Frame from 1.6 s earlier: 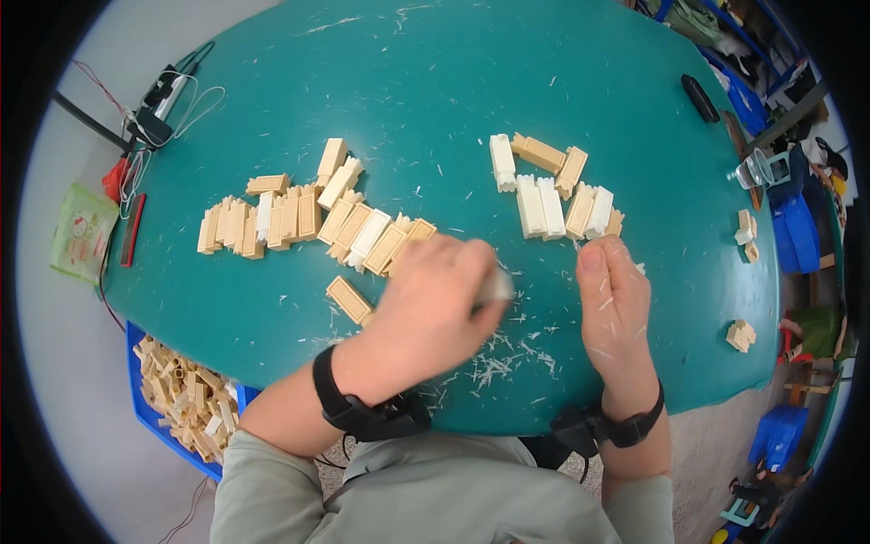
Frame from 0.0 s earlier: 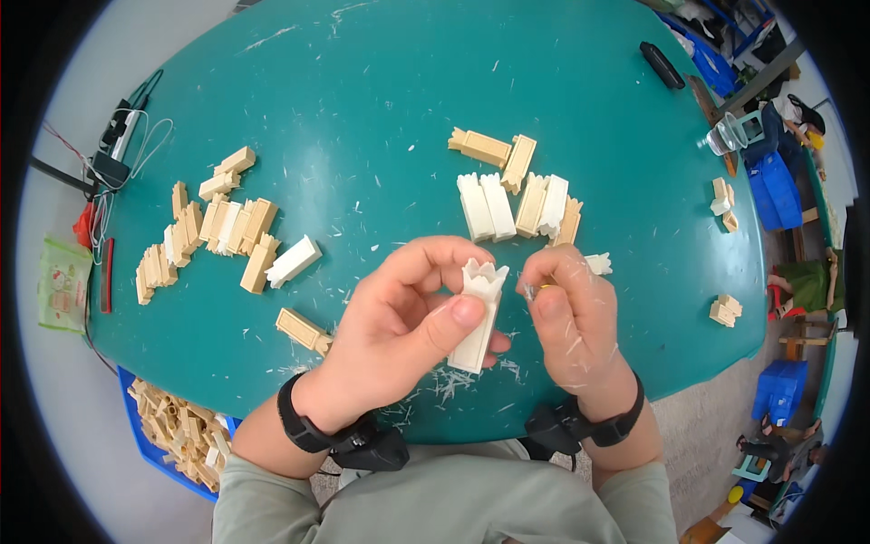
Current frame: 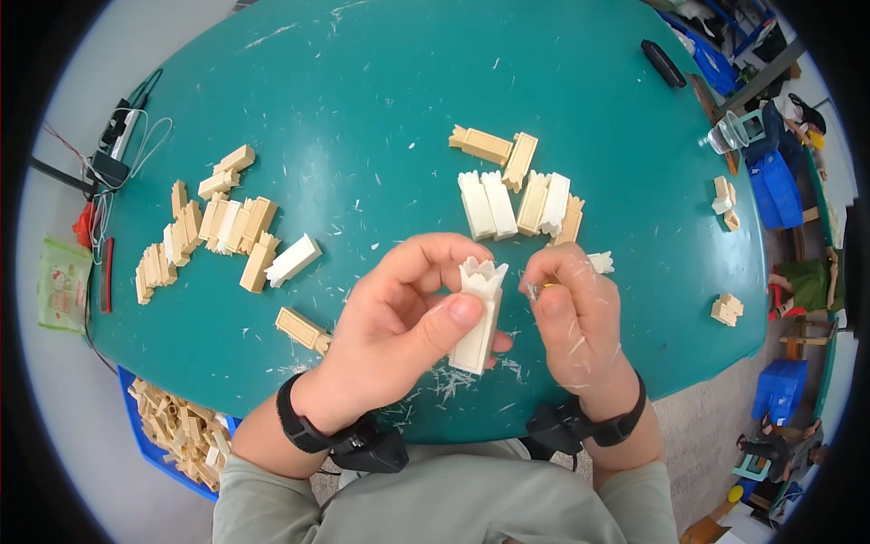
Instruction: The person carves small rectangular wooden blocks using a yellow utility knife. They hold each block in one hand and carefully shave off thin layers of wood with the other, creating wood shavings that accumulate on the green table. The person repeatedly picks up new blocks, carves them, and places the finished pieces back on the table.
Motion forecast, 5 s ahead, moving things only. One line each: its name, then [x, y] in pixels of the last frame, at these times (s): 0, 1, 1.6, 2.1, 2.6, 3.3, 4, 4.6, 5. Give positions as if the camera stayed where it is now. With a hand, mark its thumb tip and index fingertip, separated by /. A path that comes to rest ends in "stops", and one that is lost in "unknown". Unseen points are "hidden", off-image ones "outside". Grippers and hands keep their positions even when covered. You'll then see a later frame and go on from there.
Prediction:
yellow utility knife: [542, 287] [530, 310] [519, 325] [528, 323] [612, 284] [522, 318] [534, 316] [529, 326] [543, 313]
white rectangular block: [476, 316] [484, 259] [500, 261] [498, 264] [538, 275] [455, 306] [479, 331] [465, 315] [477, 340]
left hand: [474, 296]/[481, 255] [463, 309]/[445, 275] [462, 325]/[460, 311] [460, 322]/[453, 314] [475, 315]/[458, 281] [471, 330]/[443, 271] [477, 349]/[461, 302] [468, 345]/[449, 288] [480, 364]/[466, 311]
right hand: [530, 292]/[532, 286] [500, 321]/[524, 318] [476, 339]/[514, 332] [486, 334]/[523, 320] [545, 275]/[548, 249] [492, 327]/[515, 322] [493, 325]/[526, 321] [484, 338]/[526, 324] [495, 331]/[537, 318]

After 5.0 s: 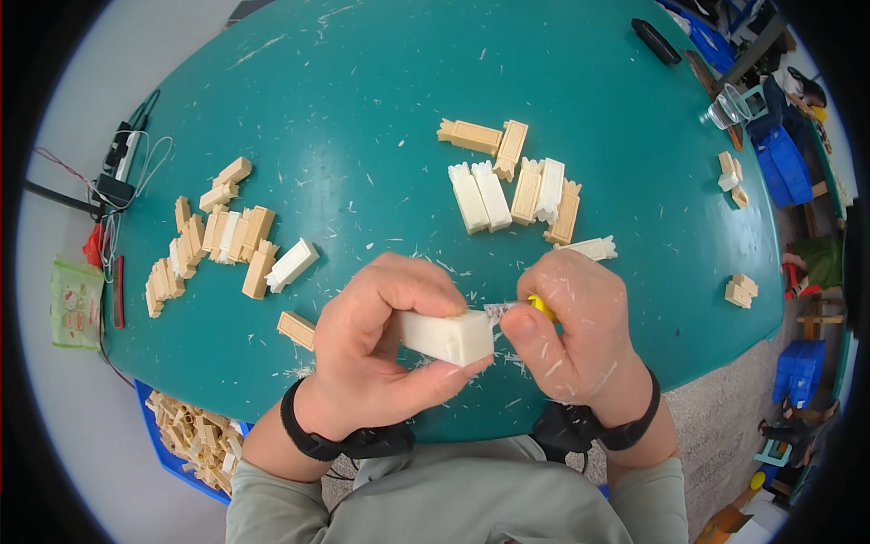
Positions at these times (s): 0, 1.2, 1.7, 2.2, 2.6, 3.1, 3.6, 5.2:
yellow utility knife: [534, 305] [546, 292] [530, 312] [539, 304] [516, 291] [495, 292] [544, 290] [583, 252]
white rectangular block: [446, 335] [451, 318] [438, 312] [451, 326] [444, 305] [451, 304] [416, 265] [334, 247]
white rectangular block: [468, 199] [468, 199] [468, 199] [468, 199] [468, 199] [468, 199] [468, 199] [482, 214]
left hand: [469, 361]/[447, 305] [488, 352]/[463, 289] [471, 345]/[441, 273] [469, 364]/[464, 315] [463, 337]/[467, 268] [470, 323]/[452, 289] [413, 256]/[396, 196] [489, 271]/[469, 149]
right hand: [483, 326]/[530, 310] [489, 312]/[523, 301] [494, 332]/[527, 317] [492, 310]/[539, 300] [508, 294]/[533, 309] [491, 297]/[525, 311] [488, 305]/[516, 292] [537, 241]/[541, 239]

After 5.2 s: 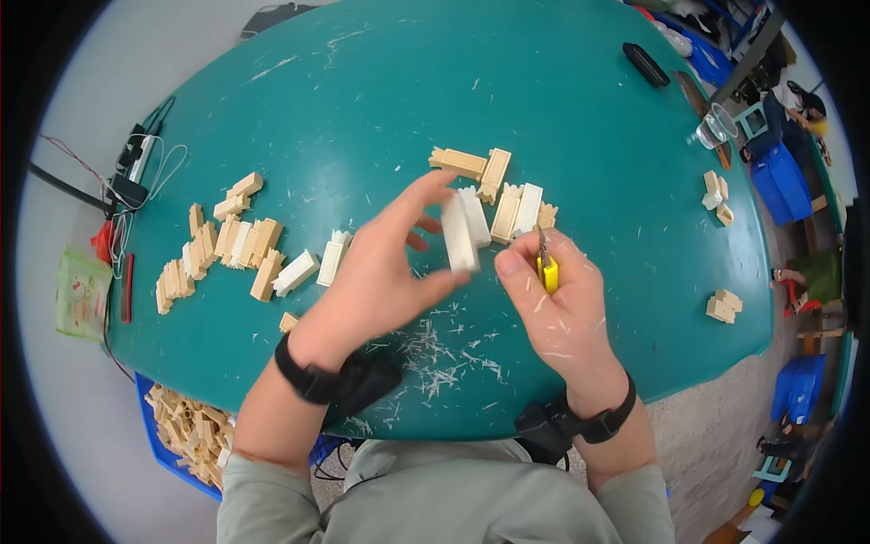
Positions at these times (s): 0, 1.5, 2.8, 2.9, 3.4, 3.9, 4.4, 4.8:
yellow utility knife: [548, 268] [510, 322] [512, 305] [542, 288] [528, 323] [493, 314] [479, 323] [481, 326]
white rectangular block: [459, 234] [443, 264] [450, 275] [463, 283] [443, 265] [403, 301] [401, 312] [402, 320]
left hand: [466, 285]/[451, 175] [420, 315]/[409, 300] [428, 329]/[412, 316] [435, 334]/[415, 322] [410, 295]/[363, 225] [426, 326]/[406, 273] [432, 333]/[387, 289] [432, 342]/[391, 302]
right hand: [504, 258]/[511, 257] [477, 335]/[496, 293] [463, 319]/[485, 304] [490, 287]/[492, 276] [464, 309]/[483, 267] [457, 330]/[478, 307] [441, 333]/[478, 326] [440, 336]/[480, 328]

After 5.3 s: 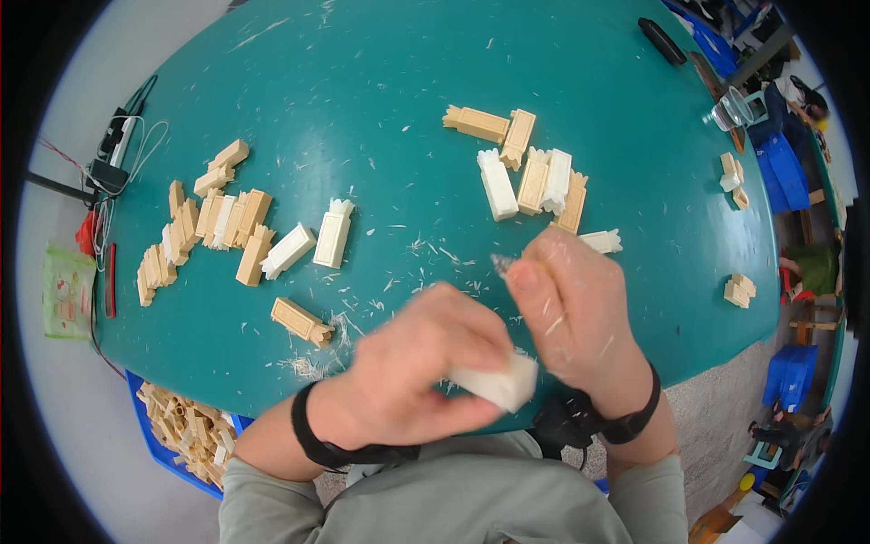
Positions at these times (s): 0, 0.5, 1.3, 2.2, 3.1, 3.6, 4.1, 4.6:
yellow utility knife: [503, 264] [527, 313] [510, 257] [524, 314] [504, 281] [526, 287] hidden hidden
white rectangular block: [288, 250] [288, 250] [288, 250] [288, 250] [288, 250] [288, 250] [267, 265] [283, 248]
white rectangular block: [495, 379] [437, 325] [479, 368] [442, 308] [442, 292] [451, 297] [371, 282] [316, 271]
white rectangular block: [496, 184] [496, 184] [496, 184] [496, 184] [496, 184] [496, 184] [496, 184] [523, 215]
left hand: [508, 397]/[497, 366] [469, 359]/[438, 298] [493, 402]/[486, 349] [471, 345]/[442, 281] [461, 327]/[450, 269] [457, 310]/[448, 283] [389, 251]/[389, 220] [518, 270]/[510, 141]
right hand: [493, 279]/[531, 283] [483, 333]/[527, 315] [506, 266]/[538, 279] [478, 340]/[523, 314] [502, 285]/[532, 303] [489, 281]/[528, 299] [594, 211]/[571, 243] [583, 213]/[566, 229]

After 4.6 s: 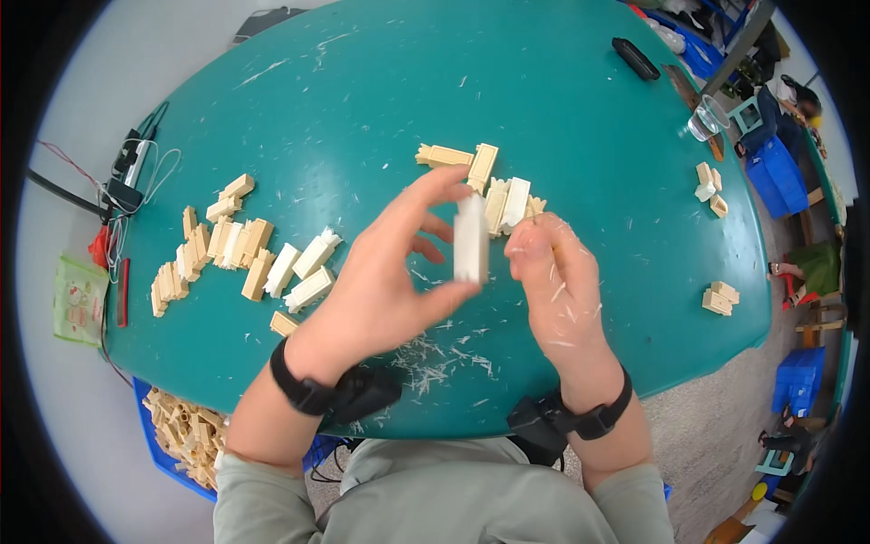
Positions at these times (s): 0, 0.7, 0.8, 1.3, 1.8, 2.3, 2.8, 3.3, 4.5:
yellow utility knife: hidden [506, 302] [504, 303] [510, 303] [463, 325] [470, 316] [528, 280] [473, 314] [472, 315]
white rectangular block: [470, 239] [445, 305] [442, 309] [431, 287] [433, 267] [428, 272] [448, 282] [398, 297] [395, 318]
left hand: [470, 288]/[456, 176] [437, 347]/[433, 260] [430, 345]/[424, 271] [406, 322]/[398, 288] [417, 328]/[399, 313] [417, 330]/[401, 322] [431, 337]/[408, 314] [421, 325]/[413, 264] [416, 346]/[393, 302]
right hand: [513, 234]/[510, 250] [440, 331]/[458, 294] [440, 328]/[457, 292] [452, 309]/[476, 271] [420, 337]/[461, 325] [424, 328]/[470, 321] [473, 271]/[479, 260] [432, 327]/[455, 299] [430, 322]/[473, 319]

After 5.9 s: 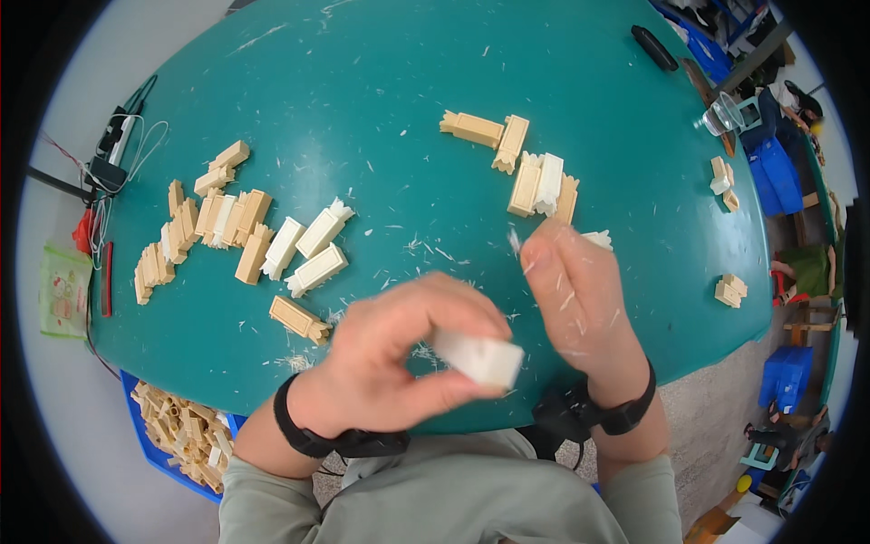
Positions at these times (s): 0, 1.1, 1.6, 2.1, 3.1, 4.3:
yellow utility knife: [515, 242] [531, 294] [517, 272] [489, 279] hidden [522, 291]
white rectangular block: [480, 358] [454, 315] [449, 299] [451, 296] hidden [330, 268]
tan rectangular block: [472, 129] [472, 129] [472, 129] [472, 129] [509, 139] [435, 278]
left hand: [487, 389]/[490, 332] [473, 354]/[451, 284] [461, 339]/[459, 265] [458, 311]/[449, 282] [477, 158]/[478, 138] [466, 307]/[430, 256]
right hand: [520, 247]/[543, 275] [485, 315]/[528, 298] [514, 270]/[534, 294] [488, 277]/[521, 297] [588, 207]/[564, 227] [492, 302]/[518, 300]

